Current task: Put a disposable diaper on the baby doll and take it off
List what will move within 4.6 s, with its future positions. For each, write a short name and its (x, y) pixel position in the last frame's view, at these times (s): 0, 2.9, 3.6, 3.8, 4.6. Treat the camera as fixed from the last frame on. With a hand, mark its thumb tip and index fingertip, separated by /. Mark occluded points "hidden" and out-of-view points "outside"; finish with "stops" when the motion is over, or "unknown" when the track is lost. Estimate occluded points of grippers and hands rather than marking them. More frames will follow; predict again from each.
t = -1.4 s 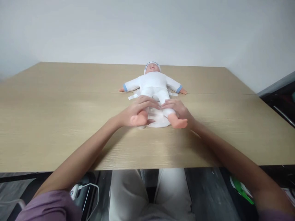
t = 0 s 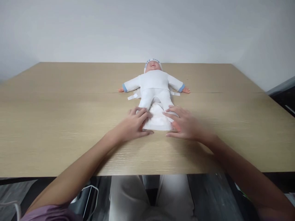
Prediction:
white disposable diaper: (157, 114) (155, 93) (158, 95) (157, 97) (155, 97)
right hand: (166, 133)/(162, 114) (176, 92)/(178, 94) (175, 95)/(179, 94) (174, 96)/(178, 96) (160, 81)/(164, 86)

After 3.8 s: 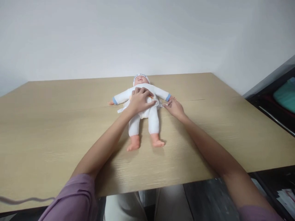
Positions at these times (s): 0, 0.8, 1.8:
white disposable diaper: (147, 108) (145, 109) (140, 107)
left hand: (155, 103)/(153, 98) (156, 105)/(152, 94) (122, 108)/(120, 107)
right hand: (163, 106)/(167, 105) (148, 94)/(152, 99) (140, 99)/(137, 96)

